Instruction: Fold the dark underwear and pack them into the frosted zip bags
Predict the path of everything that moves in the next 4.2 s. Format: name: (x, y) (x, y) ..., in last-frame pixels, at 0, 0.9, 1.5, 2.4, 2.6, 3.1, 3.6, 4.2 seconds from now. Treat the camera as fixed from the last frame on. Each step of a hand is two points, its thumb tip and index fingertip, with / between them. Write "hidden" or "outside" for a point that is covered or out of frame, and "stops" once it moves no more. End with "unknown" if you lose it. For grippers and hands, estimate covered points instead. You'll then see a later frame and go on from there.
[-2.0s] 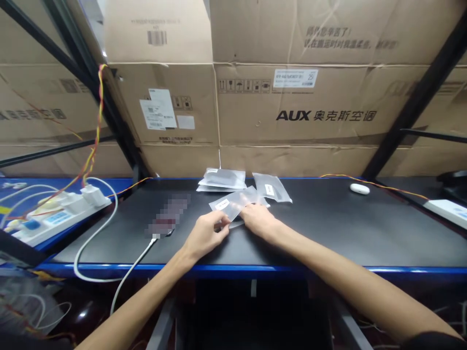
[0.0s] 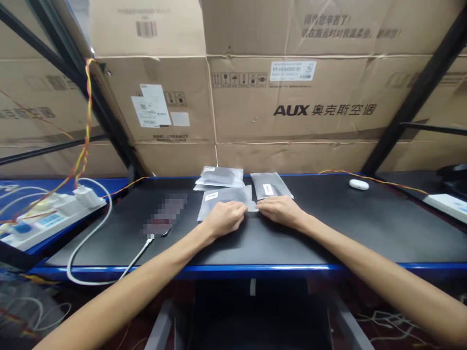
frosted zip bag with white label: (225, 199) (239, 201) (240, 203) (251, 185) (259, 177) (262, 174) stops
left hand: (241, 213)/(244, 214) (234, 216)/(234, 219) (218, 218)/(224, 208) (231, 196)/(241, 187) (238, 188)/(248, 178) (258, 184)/(263, 177) (263, 196)/(266, 186) (247, 218)/(247, 199)
right hand: (261, 209)/(257, 210) (272, 212)/(275, 220) (273, 213)/(270, 217) (274, 206)/(283, 206) (274, 197)/(274, 189) (278, 190)/(282, 179) (281, 193)/(283, 180) (259, 220)/(253, 201)

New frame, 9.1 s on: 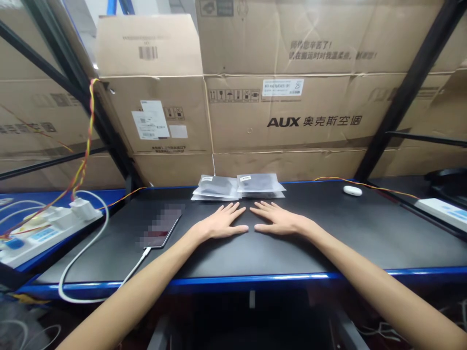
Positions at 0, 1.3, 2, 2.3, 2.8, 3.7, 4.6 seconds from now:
frosted zip bag with white label: (259, 182) (255, 203) (259, 213) (259, 210) (258, 210) (251, 211) (263, 212)
navy blue underwear: hidden hidden hidden hidden hidden (255, 219) (258, 249)
left hand: (247, 231)/(245, 209) (245, 218)/(256, 207) (229, 228)/(235, 228) (230, 229)/(232, 230) (229, 227)/(229, 230) (244, 231)/(256, 221) (240, 248)/(252, 254)
right hand: (256, 230)/(250, 209) (261, 232)/(253, 216) (275, 236)/(277, 237) (244, 233)/(242, 229) (252, 229)/(248, 227) (280, 227)/(273, 227) (297, 226)/(295, 229)

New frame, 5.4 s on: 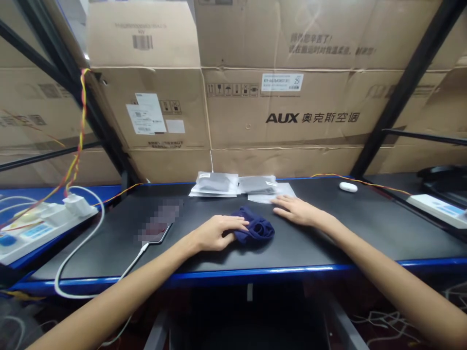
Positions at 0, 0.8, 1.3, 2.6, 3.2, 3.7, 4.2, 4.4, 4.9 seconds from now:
frosted zip bag with white label: (274, 193) (284, 190) stops
navy blue underwear: (253, 227) (251, 217) (246, 218) (247, 221) (252, 221) (254, 229) (257, 229) (257, 228) (263, 231)
left hand: (234, 235)/(249, 233) (243, 230)/(247, 221) (224, 207)/(219, 212) (195, 220)/(195, 219) (218, 216)/(219, 217) (218, 243)/(212, 249) (232, 212)/(238, 208) (235, 199)/(238, 198) (246, 192)/(246, 187)
right hand: (275, 210)/(270, 203) (274, 209)/(268, 211) (267, 227)/(262, 216) (289, 228)/(282, 220) (292, 219)/(290, 217) (298, 231)/(299, 243) (290, 222)/(285, 220) (290, 201)/(287, 204) (290, 193)/(290, 197)

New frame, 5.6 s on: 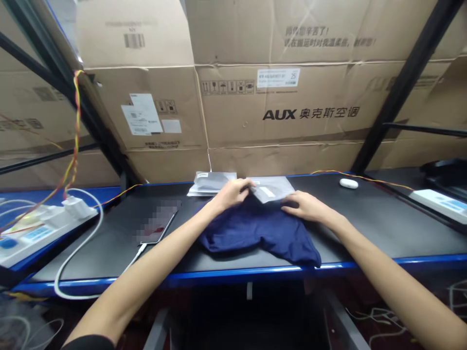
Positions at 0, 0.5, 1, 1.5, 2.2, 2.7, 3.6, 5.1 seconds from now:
frosted zip bag with white label: (269, 191) (245, 210) (248, 208) (244, 206) (245, 205) (241, 202) (244, 204) (253, 195)
black underwear: hidden hidden hidden hidden hidden (241, 208) (250, 212) (245, 239)
left hand: (248, 189)/(255, 187) (227, 199)/(238, 203) (252, 234)/(254, 233) (239, 230)/(240, 232) (214, 216)/(227, 221) (205, 203)/(216, 204) (241, 212)/(248, 209) (223, 239)/(242, 242)
right hand: (283, 208)/(282, 207) (283, 208)/(282, 206) (282, 209)/(278, 206) (253, 230)/(249, 231) (265, 213)/(265, 216) (275, 208)/(278, 213) (269, 214)/(273, 218) (280, 194)/(267, 195)

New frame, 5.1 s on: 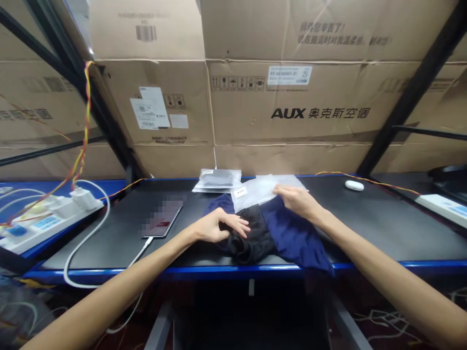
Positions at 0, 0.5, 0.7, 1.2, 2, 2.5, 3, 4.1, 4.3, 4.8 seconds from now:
frosted zip bag with white label: (257, 193) (276, 181) stops
black underwear: (250, 236) (248, 236) (250, 236) (267, 213) (264, 210) (289, 212) (282, 215) (272, 216) (269, 215) (255, 214)
left hand: (228, 235)/(247, 239) (229, 234)/(247, 231) (227, 232)/(250, 228) (255, 219)/(260, 207) (249, 214)/(253, 208) (295, 228)/(285, 213) (274, 204)/(271, 209) (261, 221)/(256, 213) (252, 209)/(250, 211) (205, 208)/(207, 206)
right hand: (285, 193)/(271, 194) (297, 186)/(289, 185) (298, 185)/(289, 185) (286, 213)/(278, 205) (293, 222)/(283, 208) (301, 208)/(290, 203) (296, 219)/(288, 203) stops

